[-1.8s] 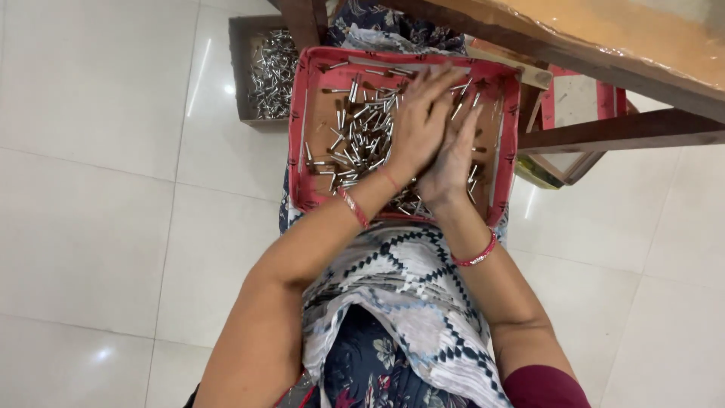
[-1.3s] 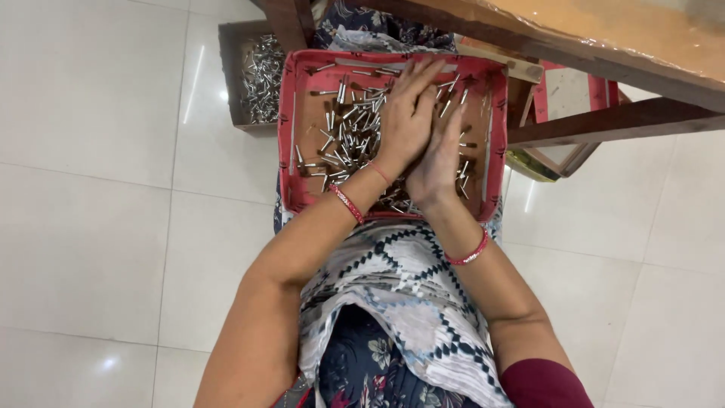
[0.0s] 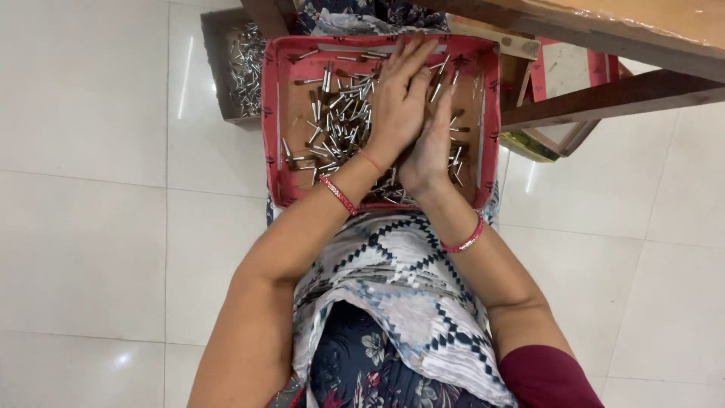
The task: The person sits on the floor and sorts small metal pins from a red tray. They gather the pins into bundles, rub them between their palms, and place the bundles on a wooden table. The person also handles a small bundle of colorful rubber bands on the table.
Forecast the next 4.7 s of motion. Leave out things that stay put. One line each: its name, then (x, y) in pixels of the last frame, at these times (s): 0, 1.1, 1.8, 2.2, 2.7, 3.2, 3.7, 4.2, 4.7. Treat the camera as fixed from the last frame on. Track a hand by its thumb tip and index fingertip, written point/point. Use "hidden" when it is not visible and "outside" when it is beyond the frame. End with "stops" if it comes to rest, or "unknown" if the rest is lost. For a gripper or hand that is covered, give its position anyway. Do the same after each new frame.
bundle of metal pins with brown bristle tips: (424, 119) hidden hidden hidden hidden (439, 128) (440, 127) hidden hidden
left hand: (435, 81)/(444, 52) (441, 71)/(451, 42) (453, 87)/(461, 64) (442, 90)/(448, 61) (433, 87)/(443, 59) (443, 90)/(453, 65) (444, 102)/(459, 76) (448, 105)/(459, 77) (457, 116)/(468, 88)
right hand: (464, 95)/(436, 74) (484, 82)/(445, 59) (478, 88)/(445, 58) (473, 91)/(448, 66) (486, 98)/(449, 77) (480, 101)/(451, 76) (483, 102)/(447, 73) (474, 103)/(440, 74) (485, 98)/(444, 70)

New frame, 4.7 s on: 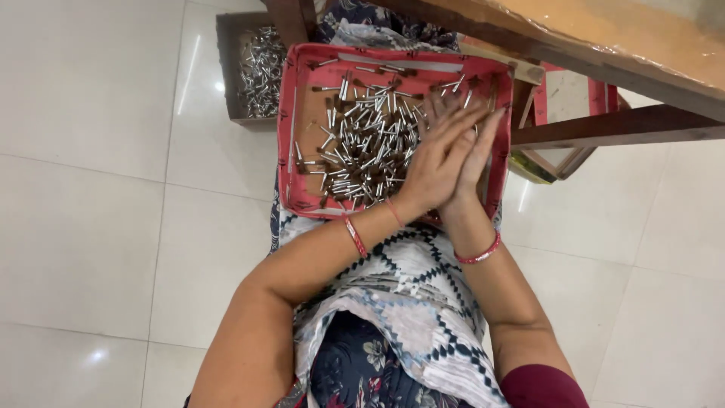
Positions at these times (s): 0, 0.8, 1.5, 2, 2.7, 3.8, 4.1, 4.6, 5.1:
bundle of metal pins with brown bristle tips: hidden hidden (429, 164) (434, 168) hidden (430, 148) (419, 151) (412, 149) (406, 146)
left hand: (469, 136)/(482, 111) (464, 138)/(479, 117) (417, 134)/(458, 99) (435, 141)/(477, 118) (458, 141)/(474, 116) (399, 135)/(423, 90) (411, 165)/(420, 113) (422, 186)/(440, 161) (415, 180)/(446, 146)
right hand: (497, 122)/(458, 92) (490, 123)/(445, 94) (490, 169)/(484, 142) (490, 164)/(475, 131) (481, 132)/(449, 103) (415, 148)/(415, 126) (410, 148)/(406, 134) (398, 177)/(401, 154) (393, 170)/(408, 139)

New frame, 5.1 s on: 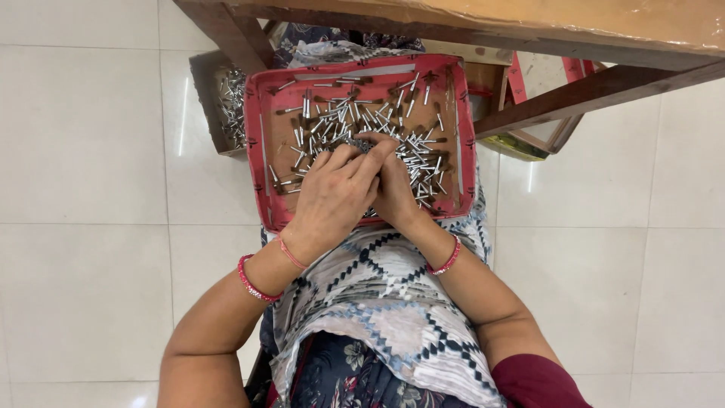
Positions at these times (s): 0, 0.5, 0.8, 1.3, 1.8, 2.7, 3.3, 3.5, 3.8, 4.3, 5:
bundle of metal pins with brown bristle tips: (359, 146) (377, 153) (394, 156) (381, 167) (374, 174) (374, 176) (368, 176) (373, 172) (372, 175) (362, 188) (374, 180)
left hand: (372, 178)/(390, 139) (357, 169)/(355, 126) (347, 167)/(347, 124) (345, 173)/(338, 122) (338, 176)/(326, 113) (336, 180)/(315, 117) (337, 186)/(325, 137) (329, 178)/(326, 150) (335, 182)/(332, 172) (330, 198)/(326, 189) (337, 191)/(328, 164)
right hand: (358, 171)/(364, 139) (367, 161)/(368, 144) (390, 163)/(380, 152) (366, 168)/(364, 161) (358, 171)/(358, 164) (356, 176)/(357, 168) (354, 180)/(352, 170) (356, 175)/(355, 171) (356, 178)/(355, 172) (356, 193)/(347, 178) (357, 184)/(356, 178)

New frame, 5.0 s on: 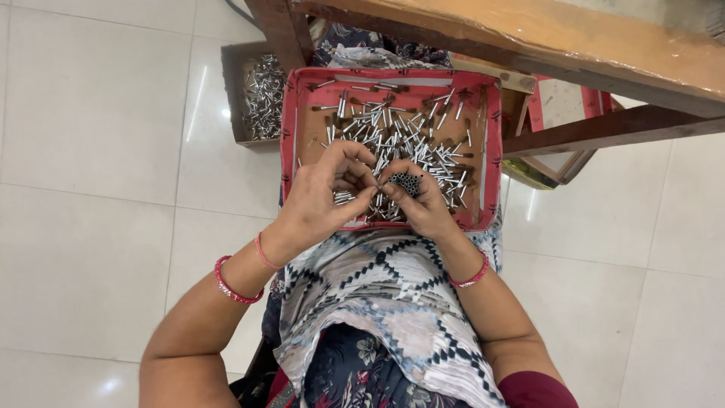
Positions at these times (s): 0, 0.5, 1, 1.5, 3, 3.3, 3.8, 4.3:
bundle of metal pins with brown bristle tips: (403, 185) (399, 188) (396, 194) (388, 196) (407, 187) (405, 189) (396, 191) (389, 188)
left hand: (372, 189)/(368, 162) (374, 188)/(379, 161) (384, 195)/(393, 176) (374, 184)/(378, 167) (363, 191)/(365, 166) (361, 188)/(355, 164) (357, 194)/(356, 173) (355, 195)/(350, 176)
right hand: (386, 186)/(385, 181) (387, 189)/(381, 174) (384, 196)/(380, 173) (387, 197)/(371, 171) (384, 186)/(383, 179) (381, 188)/(378, 181) (378, 195)/(377, 188) (378, 192)/(376, 181)

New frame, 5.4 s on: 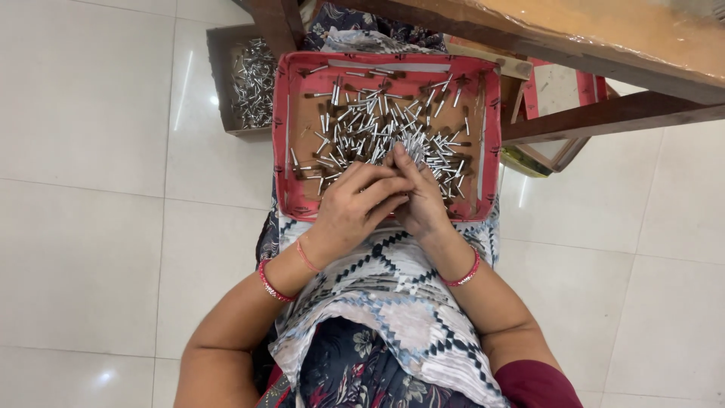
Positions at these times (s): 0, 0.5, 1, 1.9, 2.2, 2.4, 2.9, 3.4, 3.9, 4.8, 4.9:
bundle of metal pins with brown bristle tips: (402, 162) (400, 180) (394, 178) hidden hidden hidden hidden hidden hidden hidden hidden
bundle of metal pins with brown bristle tips: hidden hidden hidden outside outside outside outside outside outside (405, 133) (401, 127)
left hand: (402, 201)/(405, 181) (363, 172)/(372, 143) (364, 169)/(373, 147) (343, 136)/(354, 121) (347, 133)/(358, 121) (347, 136)/(358, 124) (352, 146)/(363, 134) (349, 154)/(362, 142) (387, 122)/(405, 113) (418, 156)/(425, 84) (374, 90)/(390, 68)
right hand: (405, 148)/(394, 166) (385, 170)/(384, 160) (373, 182)/(391, 152) outside outside outside outside outside outside (419, 104)/(392, 105) (436, 94)/(400, 98)

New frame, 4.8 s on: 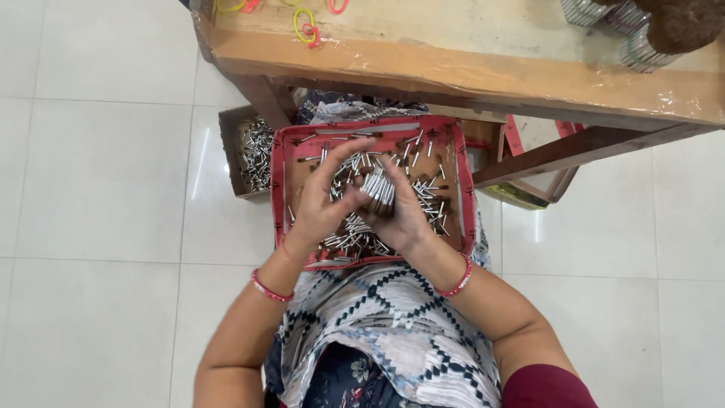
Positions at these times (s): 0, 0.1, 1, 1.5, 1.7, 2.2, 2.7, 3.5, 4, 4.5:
bundle of metal pins with brown bristle tips: (378, 189) (375, 185) (360, 184) hidden hidden hidden hidden hidden hidden hidden
left hand: (377, 206)/(373, 152) (339, 162)/(352, 144) (322, 137)/(343, 123) (369, 151)/(374, 130) (381, 153)/(385, 129) (370, 148)/(373, 124) stops
right hand: (384, 165)/(363, 169) (399, 155)/(369, 163) (377, 158)/(360, 162) (385, 164)/(360, 155) (390, 158)/(370, 140) (380, 149)/(362, 138) (380, 153)/(361, 140) (381, 159)/(364, 147) stops

